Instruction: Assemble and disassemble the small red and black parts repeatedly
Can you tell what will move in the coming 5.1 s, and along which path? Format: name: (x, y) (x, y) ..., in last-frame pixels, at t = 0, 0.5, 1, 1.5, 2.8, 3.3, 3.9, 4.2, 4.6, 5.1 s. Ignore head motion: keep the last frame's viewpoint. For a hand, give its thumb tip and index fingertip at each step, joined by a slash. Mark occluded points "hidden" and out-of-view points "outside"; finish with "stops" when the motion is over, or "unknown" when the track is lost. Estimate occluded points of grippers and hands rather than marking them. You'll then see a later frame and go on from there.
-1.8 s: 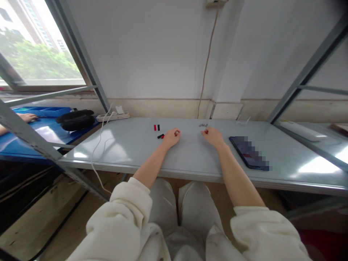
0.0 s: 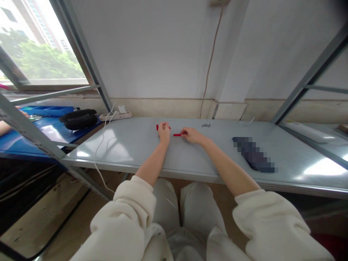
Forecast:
small red cylindrical part: (177, 135) (185, 129) (185, 128) (184, 126) (184, 130) (184, 131) (193, 124) stops
left hand: (167, 124)/(168, 124) (182, 128)/(182, 128) (185, 130)/(183, 129) (183, 126)/(182, 127) (184, 125)/(182, 131) (185, 126)/(182, 131) (180, 129)/(180, 131) (181, 131)/(181, 133) stops
right hand: (182, 136)/(181, 136) (189, 128)/(189, 129) (188, 127)/(189, 129) (192, 121)/(190, 125) (183, 131)/(184, 133) (182, 134)/(183, 135) (192, 126)/(193, 127) (193, 127)/(194, 127) stops

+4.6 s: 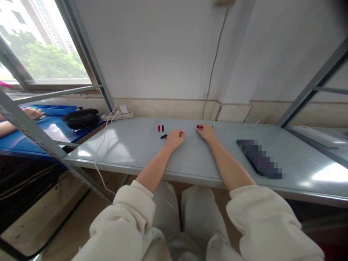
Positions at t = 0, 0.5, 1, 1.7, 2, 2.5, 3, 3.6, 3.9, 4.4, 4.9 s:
left hand: (184, 134)/(184, 136) (184, 133)/(184, 136) (183, 133)/(183, 136) (169, 135)/(169, 129) (168, 136)/(168, 133) (170, 136)/(168, 135) (186, 134)/(186, 133) (187, 130)/(185, 129) (186, 128)/(184, 129) (186, 129)/(184, 130) (182, 126)/(180, 129)
right hand: (198, 129)/(198, 129) (198, 129)/(198, 129) (198, 129)/(198, 129) (201, 133)/(201, 129) (197, 133)/(198, 133) (189, 135)/(189, 137) (191, 128)/(191, 136) (193, 124)/(193, 132) (191, 126)/(191, 131) (190, 126)/(190, 134) (191, 127)/(190, 130)

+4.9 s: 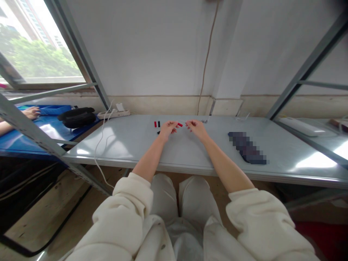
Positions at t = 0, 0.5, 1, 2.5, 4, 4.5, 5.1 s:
small red cylindrical part: (180, 125) (181, 127) (186, 127) (193, 124) stops
small black cylindrical part: (159, 133) (159, 133) (159, 133) (159, 133) hidden (174, 129) (177, 127)
left hand: (178, 122)/(176, 124) (182, 124)/(179, 127) (178, 125)/(177, 127) (180, 131)/(180, 132) (162, 132)/(163, 130) (174, 130)/(175, 128) (184, 126)/(182, 127)
right hand: (186, 122)/(185, 125) (182, 129)/(181, 130) (185, 130)/(186, 132) (193, 126)/(194, 127) (195, 127)/(196, 128) (195, 127)/(198, 128) (183, 123)/(186, 130)

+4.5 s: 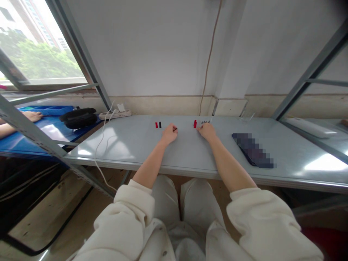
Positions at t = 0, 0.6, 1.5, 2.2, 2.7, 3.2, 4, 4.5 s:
small black cylindrical part: (175, 130) (179, 128) (181, 122) (183, 125) (182, 127) (183, 129) (196, 126) (195, 126)
left hand: (176, 131)/(176, 129) (186, 127)/(183, 128) (179, 120)/(179, 122) (181, 122)/(179, 123) (182, 123)/(181, 125) (182, 126)/(181, 127) (180, 132)/(182, 132) (180, 132)/(182, 132)
right hand: (198, 128)/(200, 129) (185, 124)/(188, 131) (187, 122)/(187, 122) (188, 121)/(186, 123) (182, 127)/(182, 127) (182, 132)/(184, 133) (196, 129)/(197, 129) (196, 129)/(197, 129)

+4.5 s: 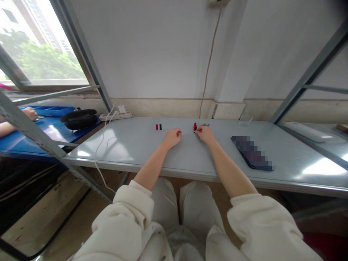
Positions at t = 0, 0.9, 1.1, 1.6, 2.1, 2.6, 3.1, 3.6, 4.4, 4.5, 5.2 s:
small black cylindrical part: (160, 127) (160, 127) (165, 127) (175, 127) (182, 127) (182, 126) (180, 128) (179, 128) (178, 125) (178, 125) (182, 128)
left hand: (180, 134)/(182, 134) (167, 130)/(161, 120) (165, 130)/(160, 121) (172, 127)/(173, 125) (180, 128)/(181, 126) (179, 127)/(181, 127) (177, 124)/(179, 133) (176, 123)/(177, 133) (181, 126)/(182, 126) (181, 126)/(181, 127) (185, 131)/(183, 132)
right hand: (196, 131)/(197, 132) (198, 132)/(200, 133) (197, 132)/(201, 133) (191, 133)/(194, 137) (186, 125)/(187, 133) (186, 125)/(187, 133) (186, 128)/(185, 132) (184, 131)/(182, 129) (185, 132)/(182, 128) (185, 132)/(182, 129) (201, 135)/(201, 134)

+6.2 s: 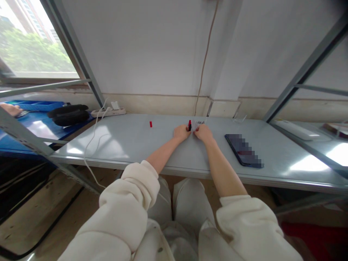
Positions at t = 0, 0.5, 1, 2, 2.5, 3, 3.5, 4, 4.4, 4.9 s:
small red cylindrical part: (151, 124) hidden hidden (172, 127) (172, 130) (173, 130) (174, 130) (179, 131) stops
left hand: (191, 132)/(189, 132) (168, 120)/(167, 117) (156, 123)/(154, 124) (172, 124)/(174, 128) (173, 127)/(174, 131) (173, 127)/(175, 132) (176, 125)/(176, 130) (182, 129)/(180, 131) (183, 132)/(181, 132) (183, 132)/(181, 132)
right hand: (195, 133)/(196, 132) (194, 133)/(197, 131) (194, 130)/(197, 130) (193, 132)/(196, 133) (196, 132)/(197, 133) (196, 134)/(196, 133) (196, 129)/(198, 132) (184, 130)/(185, 136) (184, 129)/(186, 136) (183, 132)/(187, 135)

